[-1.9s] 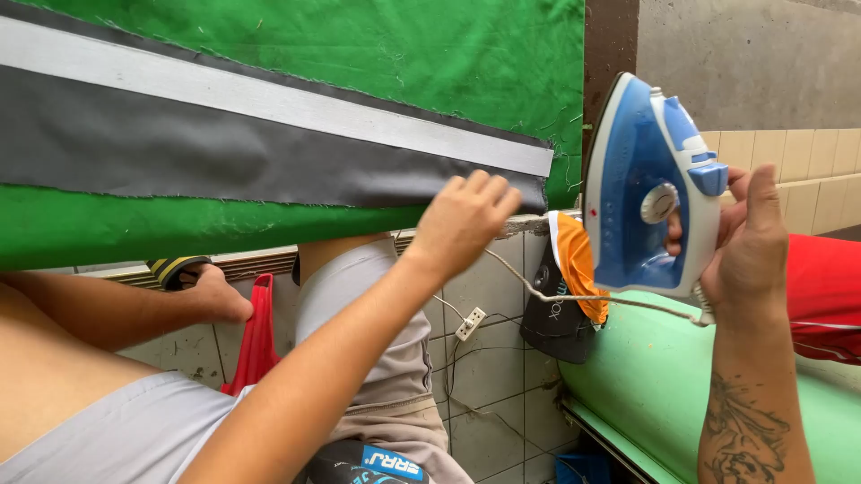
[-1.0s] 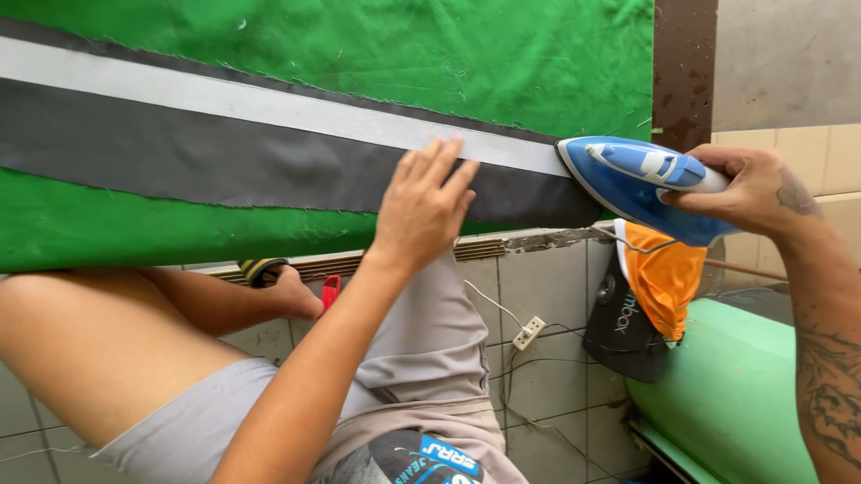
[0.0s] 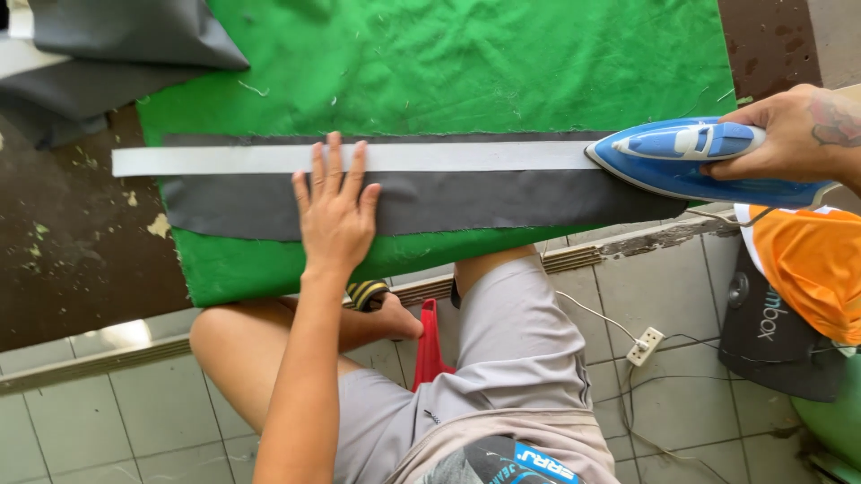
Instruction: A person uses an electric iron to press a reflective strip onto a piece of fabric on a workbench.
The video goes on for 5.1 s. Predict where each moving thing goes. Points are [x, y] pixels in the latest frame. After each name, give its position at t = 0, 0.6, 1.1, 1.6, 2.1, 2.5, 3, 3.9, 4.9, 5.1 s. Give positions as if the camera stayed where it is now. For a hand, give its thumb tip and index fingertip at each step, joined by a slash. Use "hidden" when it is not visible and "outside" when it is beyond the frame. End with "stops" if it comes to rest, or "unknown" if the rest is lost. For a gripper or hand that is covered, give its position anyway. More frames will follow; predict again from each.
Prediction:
blue and white electric iron: [693, 159] [648, 164] [625, 165] [624, 169] [623, 171] [630, 178] [662, 163] [669, 159] [656, 143] [646, 139]
gray fabric panel with reflective strip: [410, 181] [410, 181] [410, 181] [391, 180] [378, 193] [381, 199] [401, 189] stops
left hand: [377, 185]/[362, 144] [222, 185]/[177, 167] [205, 173]/[170, 183] [191, 179]/[183, 175] [185, 187]/[182, 193] [188, 161]/[190, 176] [201, 164]/[186, 178] [189, 149]/[201, 153] [202, 150]/[209, 164] [219, 162]/[229, 159]
right hand: [706, 174]/[708, 138] [669, 172]/[680, 169] [640, 171]/[658, 166] [636, 167]/[646, 164] [634, 171]/[648, 170] [632, 172]/[660, 170] [669, 158]/[679, 165] [657, 138]/[696, 166] [673, 164]/[676, 148] [672, 157]/[666, 143]

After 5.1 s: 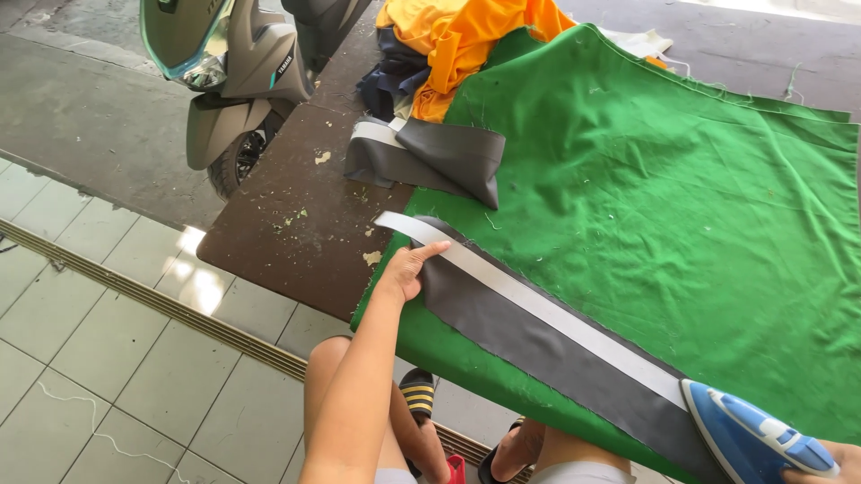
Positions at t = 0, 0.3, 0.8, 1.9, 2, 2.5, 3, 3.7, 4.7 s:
blue and white electric iron: [753, 437] [725, 424] [731, 436] outside outside outside outside [762, 450] [713, 422]
gray fabric panel with reflective strip: [552, 339] [546, 338] [530, 321] [528, 327] [533, 332] [538, 331] [528, 324] stops
left hand: [448, 245]/[446, 245] [457, 261]/[452, 254] [456, 262]/[450, 251] [448, 249]/[442, 243] [447, 249]/[443, 244] [448, 251]/[445, 245] [448, 249]/[444, 242] [446, 249]/[445, 241] [446, 256]/[444, 247]
right hand: [777, 470]/[773, 452] [752, 454]/[748, 443] [748, 449]/[774, 466] outside outside outside outside [763, 454]/[784, 464] [709, 419]/[746, 447]

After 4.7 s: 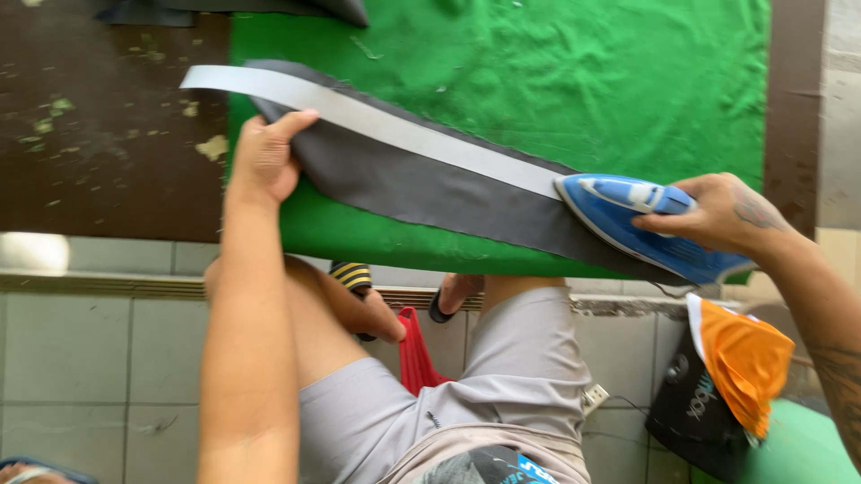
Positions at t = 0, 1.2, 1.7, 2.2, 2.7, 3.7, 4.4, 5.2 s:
blue and white electric iron: [639, 222] [565, 195] [547, 189] [543, 187] [584, 202] [677, 228] [724, 240] [634, 216]
gray fabric panel with reflective strip: [444, 175] [424, 178] stops
left hand: [315, 114]/[309, 102] [369, 136]/[367, 116] [350, 118]/[348, 90] [310, 128]/[287, 104] [307, 128]/[292, 100] [309, 127]/[300, 98] [464, 167]/[472, 136] [442, 154]/[448, 121]
right hand: [636, 221]/[668, 236] [549, 191]/[579, 203] [532, 185]/[576, 191] [529, 182]/[577, 183] [575, 196]/[627, 202] [668, 207]/[704, 245] [745, 255]/[749, 247] [649, 226]/[637, 214]

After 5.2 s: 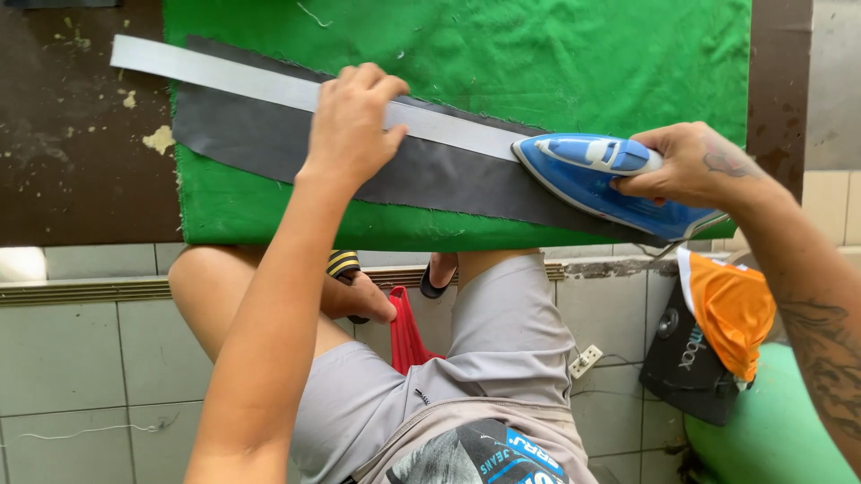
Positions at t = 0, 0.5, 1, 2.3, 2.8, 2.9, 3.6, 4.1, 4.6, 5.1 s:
blue and white electric iron: [605, 177] [538, 165] [474, 129] [242, 57] [159, 30] [148, 26] [256, 81] [227, 78] [137, 31] [220, 67]
left hand: [401, 127]/[403, 91] [121, 160]/[53, 185] [108, 154]/[49, 174] [98, 138]/[28, 153] [85, 134]/[24, 156] [92, 136]/[27, 159] [115, 147]/[37, 168] [116, 148]/[39, 171] [116, 146]/[57, 171] [109, 145]/[69, 171]
right hand: [620, 186]/[608, 174] [552, 169]/[563, 175] [503, 147]/[522, 145] [277, 82]/[288, 57] [191, 51]/[194, 35] [178, 45]/[180, 28] [288, 96]/[292, 89] [255, 97]/[254, 87] [171, 41]/[166, 28] [254, 81]/[259, 80]

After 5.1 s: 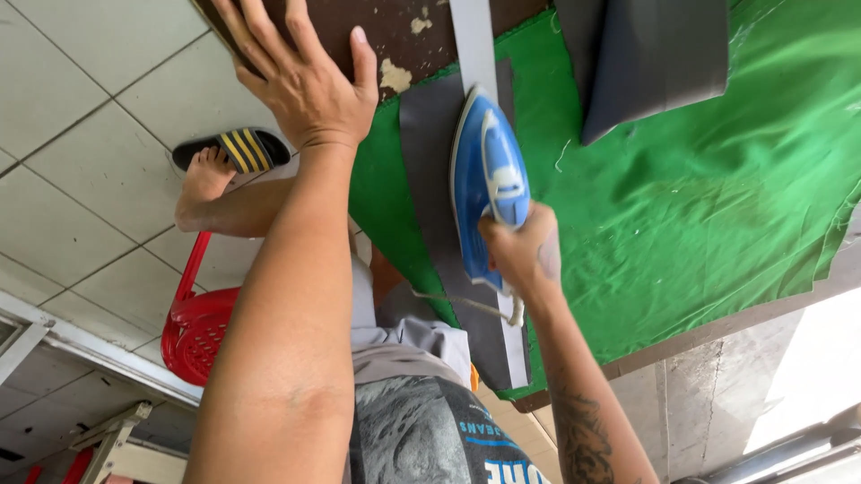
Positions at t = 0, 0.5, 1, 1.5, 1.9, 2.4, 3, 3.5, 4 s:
blue and white electric iron: [490, 181] [495, 128] [509, 227] [523, 308] [520, 365] [524, 332] [536, 332] [542, 373] [571, 445]
gray fabric panel with reflective strip: [451, 235] [451, 235] [451, 235] [482, 233] [489, 252] [493, 256] [474, 256] [471, 262] [482, 259]
left hand: [353, 26]/outside [355, 28]/outside [454, 112]/[439, 87] [469, 118]/[459, 125] [493, 141]/[453, 114] [513, 192]/[501, 157] [511, 208]/[480, 173] [507, 212]/[478, 168] [516, 317]/[540, 317]
right hand: [490, 226]/[494, 244] [491, 166]/[500, 184] [504, 261]/[504, 271] [510, 336]/[521, 352] [515, 395]/[514, 397] [509, 361]/[507, 361] [522, 354]/[515, 358] [529, 387]/[522, 398] [560, 453]/[558, 462]

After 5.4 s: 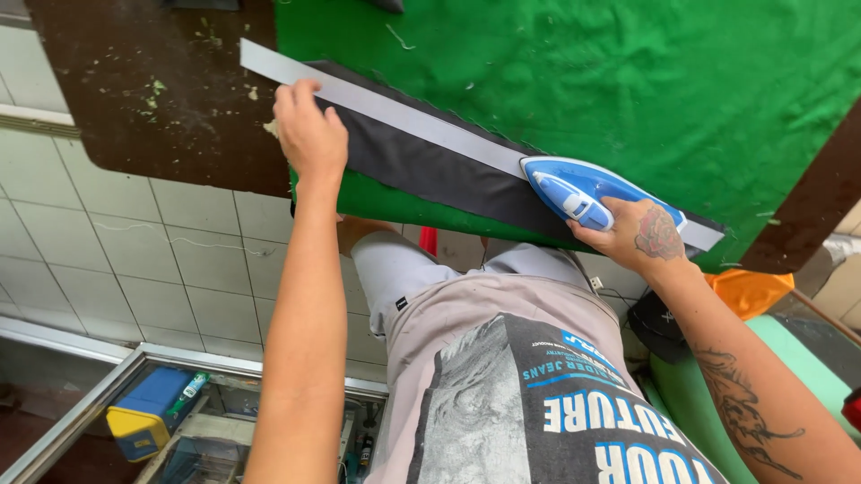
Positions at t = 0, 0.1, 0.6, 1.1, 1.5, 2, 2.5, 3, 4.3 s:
blue and white electric iron: [588, 196] [569, 190] [501, 163] [453, 150] [397, 133] [343, 117] [301, 110] [293, 121] [268, 132]
gray fabric panel with reflective strip: [471, 161] [471, 161] [444, 157] [422, 159] [420, 164] [425, 169] [435, 173] stops
left hand: [326, 111]/[318, 87] [309, 127]/[292, 113] [322, 115]/[309, 119] [305, 94]/[303, 89] [304, 103]/[296, 105] [284, 111]/[293, 115] [273, 114]/[284, 119] [282, 119]/[286, 119] [275, 130]/[280, 137]
right hand: [574, 225]/[612, 230] [557, 220]/[589, 220] [486, 191]/[518, 194] [444, 172]/[483, 178] [392, 151]/[428, 158] [341, 130]/[375, 132] [296, 119]/[326, 125] [290, 124]/[317, 134] [258, 131]/[283, 142]

